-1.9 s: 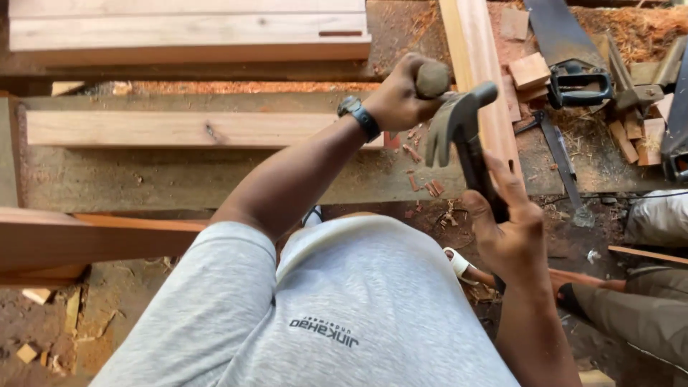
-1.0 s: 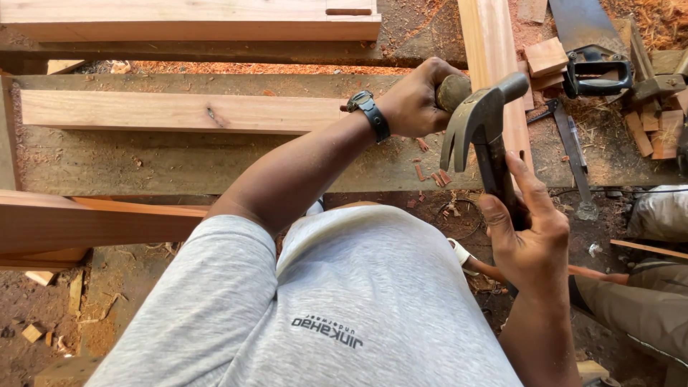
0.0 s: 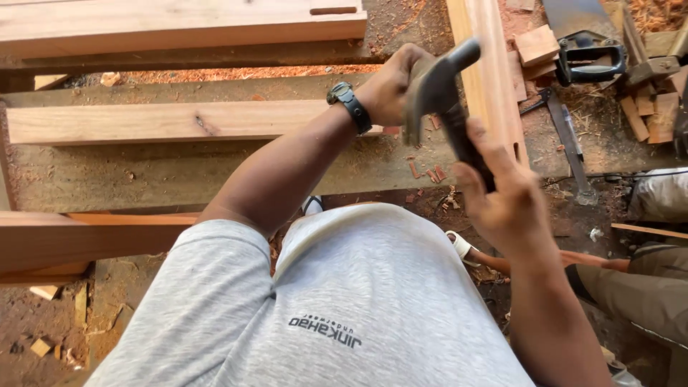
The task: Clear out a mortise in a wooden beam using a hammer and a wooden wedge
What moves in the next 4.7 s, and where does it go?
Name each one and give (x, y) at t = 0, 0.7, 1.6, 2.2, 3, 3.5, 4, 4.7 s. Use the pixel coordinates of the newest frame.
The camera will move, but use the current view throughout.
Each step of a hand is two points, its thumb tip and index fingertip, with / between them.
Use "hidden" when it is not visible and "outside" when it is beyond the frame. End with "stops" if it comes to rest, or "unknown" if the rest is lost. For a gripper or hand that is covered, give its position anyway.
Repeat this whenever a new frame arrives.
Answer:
claw hammer with dark handle: (454, 120) (482, 106) (464, 146) (479, 169) (487, 183) (491, 163) (581, 139) (593, 121)
wooden-handled chisel (wedge): (421, 75) (409, 78) (424, 78) (430, 81) (434, 87) (432, 79) (426, 70) (420, 84)
left hand: (435, 93)/(426, 84) (419, 96)/(418, 73) (459, 90)/(445, 97) (475, 98)/(446, 102) (471, 106)/(439, 108) (466, 97)/(439, 92) (456, 87)/(431, 83) (453, 101)/(430, 103)
right hand: (459, 172)/(475, 122) (483, 159)/(511, 106) (462, 185)/(475, 144) (479, 208)/(497, 166) (479, 212)/(503, 166) (486, 206)/(511, 155) (565, 181)/(548, 186) (559, 171)/(572, 151)

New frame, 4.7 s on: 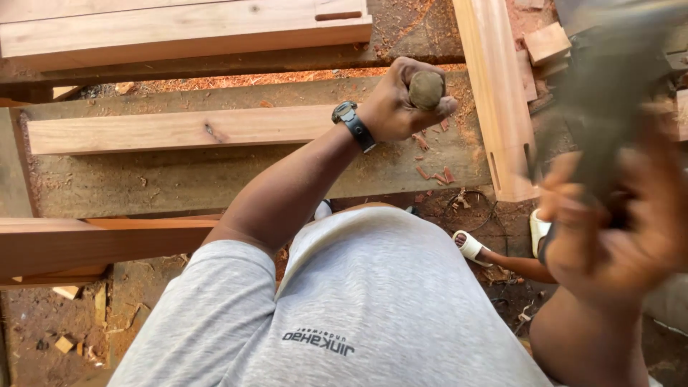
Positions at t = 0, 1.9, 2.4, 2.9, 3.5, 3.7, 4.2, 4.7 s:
claw hammer with dark handle: (602, 129) (453, 136) (448, 133) (444, 147) (453, 140) (469, 139) (473, 180) (486, 176)
wooden-handled chisel (wedge): (426, 90) hidden hidden hidden hidden (409, 102) (423, 76) (438, 82)
left hand: (459, 106)/(437, 109) (438, 115)/(428, 106) (443, 115)/(415, 115) (421, 128)/(417, 92) (422, 125)/(422, 101) (432, 128)/(435, 94) (460, 77)/(449, 81) (461, 108)/(441, 73)
right hand: (567, 181)/(582, 160) (462, 182)/(472, 130) (455, 186)/(469, 135) (455, 189)/(461, 138) (459, 179)/(474, 137) (466, 188)/(486, 145) (478, 215)/(490, 173) (485, 223)/(505, 183)

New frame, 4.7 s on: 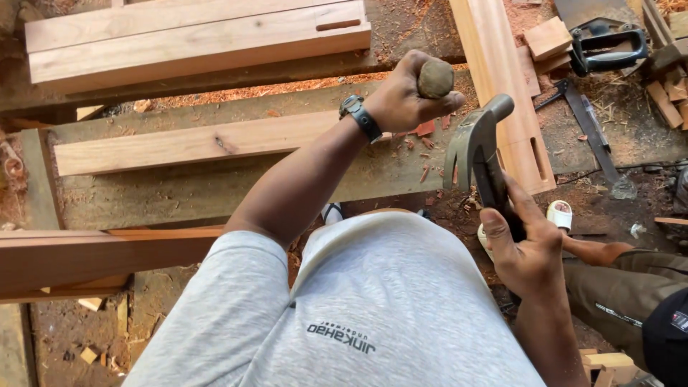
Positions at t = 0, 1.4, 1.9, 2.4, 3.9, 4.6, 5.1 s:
claw hammer with dark handle: (487, 169) (481, 101) (453, 112) (446, 128) (617, 214) (442, 132) (453, 149)
wooden-handled chisel (wedge): (435, 80) (426, 84) (411, 86) (413, 94) (417, 103) (403, 102) (402, 107)
left hand: (459, 104)/(438, 72) (443, 113)/(430, 75) (443, 107)/(423, 118) (439, 114)/(426, 99) (425, 124)/(421, 88) (413, 125)/(417, 100) (415, 114)/(414, 96)
right hand: (488, 214)/(507, 175) (506, 170)/(524, 122) (480, 175)/(493, 116) (460, 177)/(474, 125) (625, 218)/(586, 208) (449, 175)/(459, 134) (456, 182)/(457, 148)

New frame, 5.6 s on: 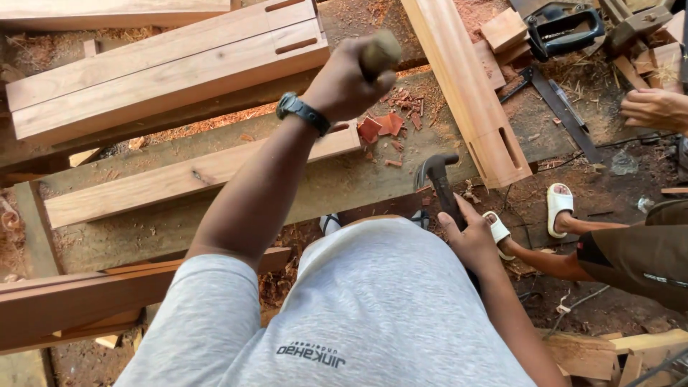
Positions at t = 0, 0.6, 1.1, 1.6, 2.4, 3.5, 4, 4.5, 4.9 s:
claw hammer with dark handle: (444, 193) (434, 200) (434, 206) (436, 198) (469, 184) (554, 181) (445, 120) (459, 115) (561, 126)
wooden-handled chisel (wedge): (378, 54) (404, 159) (363, 60) (384, 85) (382, 93) (379, 99) (377, 93) (378, 82) (369, 88)
left hand: (384, 78)/(395, 67) (403, 185)/(402, 174) (399, 74)/(407, 57) (409, 103)/(394, 94) (411, 108)/(395, 118) (409, 114)/(379, 118) (401, 111)/(383, 90) (394, 104)/(382, 74) (392, 108)/(375, 81)
right hand: (443, 216)/(451, 194) (433, 234)/(439, 232) (439, 255)/(436, 241) (435, 255)/(435, 244) (451, 227)/(457, 239) (482, 202)/(495, 210) (454, 184)/(474, 195) (470, 172)/(477, 196) (473, 171)/(488, 191)

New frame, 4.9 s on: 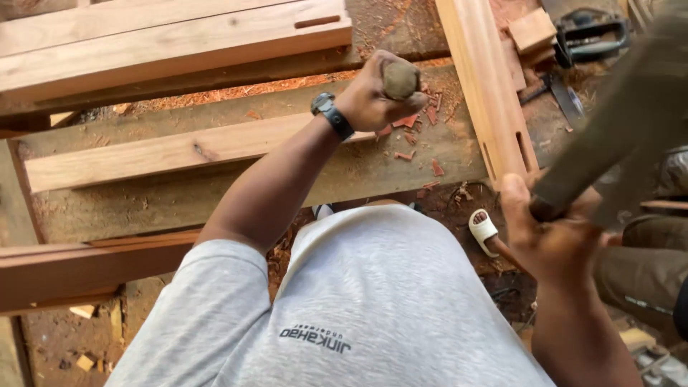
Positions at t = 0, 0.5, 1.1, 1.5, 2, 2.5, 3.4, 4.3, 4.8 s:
claw hammer with dark handle: (607, 145) (522, 136) (442, 133) (445, 147) (501, 145) (471, 141) (429, 149) (486, 174) (509, 157)
wooden-handled chisel (wedge): (400, 81) (390, 91) (379, 100) (391, 97) (408, 94) hidden hidden (416, 87) (413, 76)
left hand: (422, 105)/(407, 74) (421, 112)/(405, 110) (410, 124)/(400, 115) (422, 134)/(413, 101) (431, 112)/(422, 96) (416, 133)/(408, 96) (415, 152)/(415, 116) (436, 108)/(419, 71) (434, 97)/(418, 68)
right hand: (506, 180)/(518, 203) (489, 185)/(509, 166) (469, 193)/(487, 206) (455, 212)/(474, 222) (488, 219)/(500, 229) (487, 206)/(509, 212) (459, 214)/(480, 216) (468, 235)/(480, 249) (484, 224)/(495, 229)

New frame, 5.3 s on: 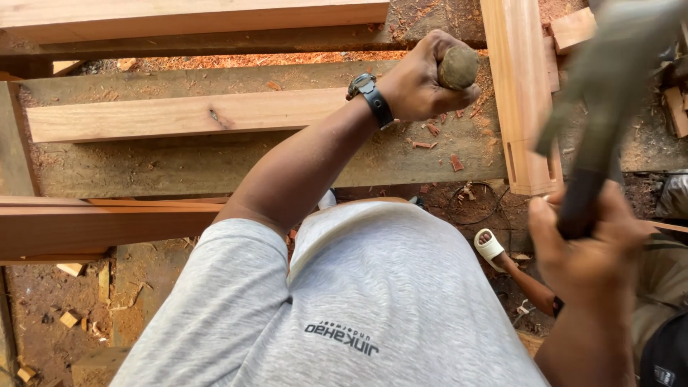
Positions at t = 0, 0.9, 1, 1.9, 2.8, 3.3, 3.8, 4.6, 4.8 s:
claw hammer with dark handle: (597, 134) (510, 103) (658, 127) (479, 120) outside (662, 164) (528, 127) (512, 173) (514, 176)
wooden-handled chisel (wedge): (458, 68) (447, 65) (452, 72) hidden (441, 84) (435, 89) (429, 96) (469, 57) (462, 66)
left hand: (473, 94)/(462, 53) (458, 98)/(456, 49) (464, 96)/(455, 59) (453, 107)/(452, 69) (447, 108)/(453, 80) (440, 113)/(446, 75) (428, 115)/(441, 81) (498, 90)/(488, 71) (487, 93)/(464, 56)
right hand: (536, 202)/(556, 203) (521, 198)/(539, 185) (577, 189)/(586, 189) (500, 204)/(506, 183) (616, 190)/(621, 189) (562, 193)/(577, 195) (518, 201)/(526, 191) (496, 237)/(498, 231) (496, 242)/(498, 238)

